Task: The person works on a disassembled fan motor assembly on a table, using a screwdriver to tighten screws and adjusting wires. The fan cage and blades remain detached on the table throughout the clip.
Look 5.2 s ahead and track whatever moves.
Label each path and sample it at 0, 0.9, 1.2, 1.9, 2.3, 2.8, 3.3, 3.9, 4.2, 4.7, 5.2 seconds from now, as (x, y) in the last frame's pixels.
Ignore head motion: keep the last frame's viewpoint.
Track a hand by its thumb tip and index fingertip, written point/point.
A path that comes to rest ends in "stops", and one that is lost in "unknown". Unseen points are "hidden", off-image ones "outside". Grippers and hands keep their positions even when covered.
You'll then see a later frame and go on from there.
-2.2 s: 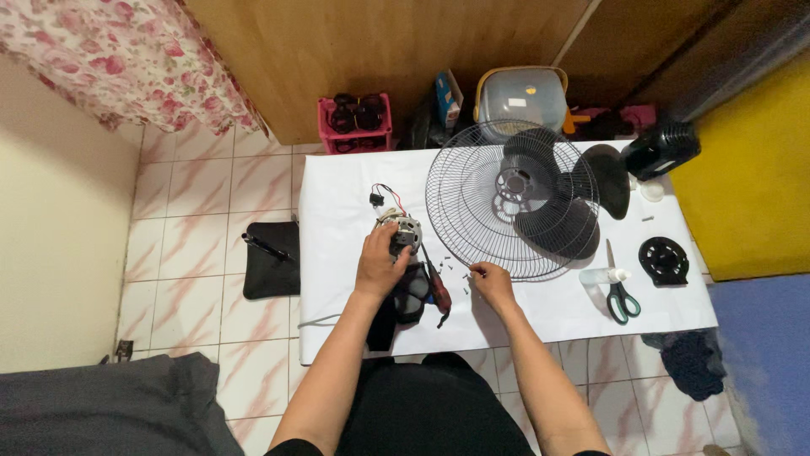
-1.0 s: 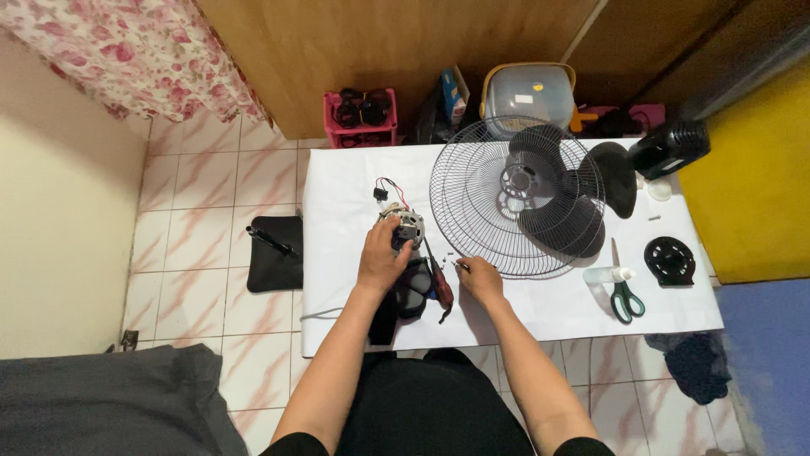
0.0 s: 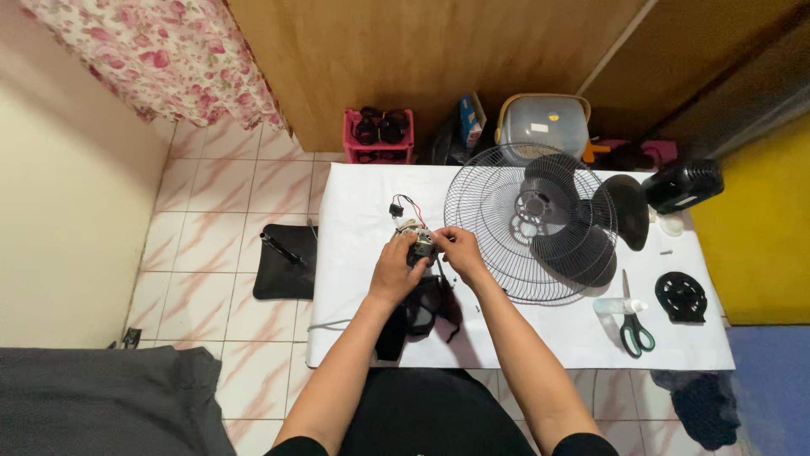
right hand: (433, 235)/(433, 238) (424, 232)/(428, 234) (430, 234)/(431, 231) (436, 234)/(436, 230) (468, 278)/(467, 272) (460, 290)/(458, 283) (459, 286)/(460, 281) (484, 300)/(487, 295) (481, 312)/(485, 308) (476, 309)/(478, 307) (473, 296)/(474, 294)

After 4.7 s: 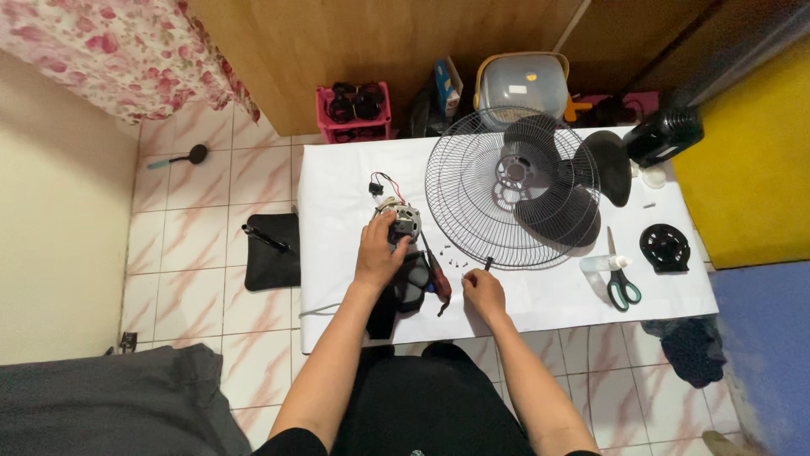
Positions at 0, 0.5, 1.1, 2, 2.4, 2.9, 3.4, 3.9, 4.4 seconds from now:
small metal screw: hidden hidden hidden (454, 262) (455, 259) (455, 250) (448, 247) (406, 213) (403, 212)
right hand: (464, 282)/(467, 280) (460, 269)/(462, 267) (450, 263)/(452, 260) (454, 264)/(458, 264) (455, 260)/(456, 257) (459, 254)/(458, 247) (450, 248)/(452, 243) (409, 217)/(408, 213) (407, 212)/(407, 209)

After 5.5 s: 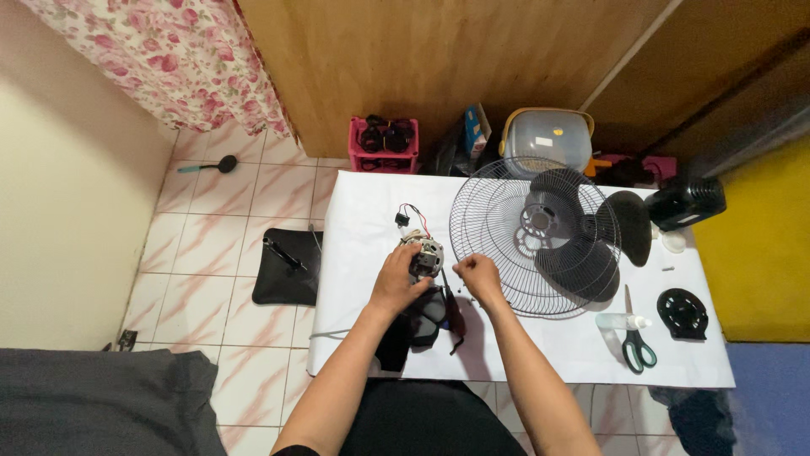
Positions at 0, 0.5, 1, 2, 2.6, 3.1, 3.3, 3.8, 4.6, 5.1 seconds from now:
red-handled screwdriver: (454, 315) (453, 300) (520, 267) (479, 267) (467, 255) (457, 250) (459, 247) (446, 242) (459, 257) (461, 249)
right hand: (453, 267)/(460, 270) (453, 311)/(467, 297) (522, 264)/(537, 252) (480, 271)/(492, 257) (467, 268)/(484, 250) (462, 259)/(468, 248) (459, 257)/(470, 247) (451, 253)/(453, 243) (451, 262)/(464, 243) (451, 257)/(469, 234)

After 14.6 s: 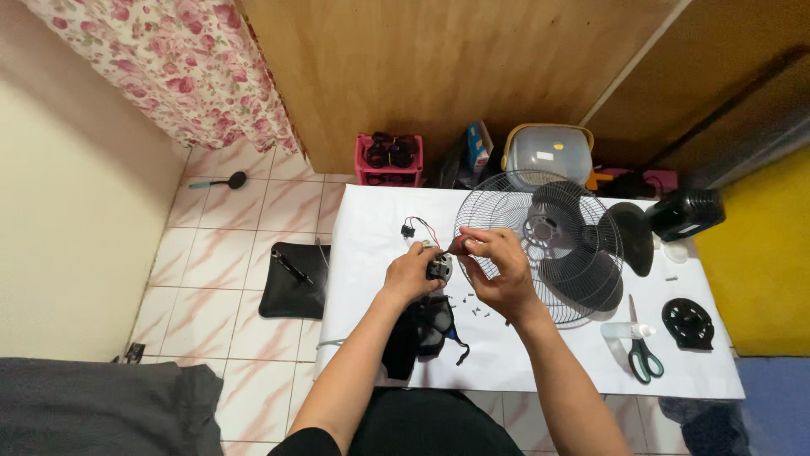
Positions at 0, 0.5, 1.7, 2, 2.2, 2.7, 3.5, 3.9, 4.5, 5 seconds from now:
red-handled screwdriver: (461, 246) (464, 246) (463, 248) (460, 249) (464, 247) (466, 246) (465, 257) (458, 254) (461, 249) (511, 267)
right hand: (460, 258)/(469, 245) (457, 259)/(472, 246) (454, 258)/(470, 249) (458, 262)/(470, 251) (456, 259)/(473, 251) (459, 264)/(476, 246) (450, 264)/(473, 255) (453, 268)/(464, 257) (456, 262)/(469, 250) (513, 284)/(533, 279)

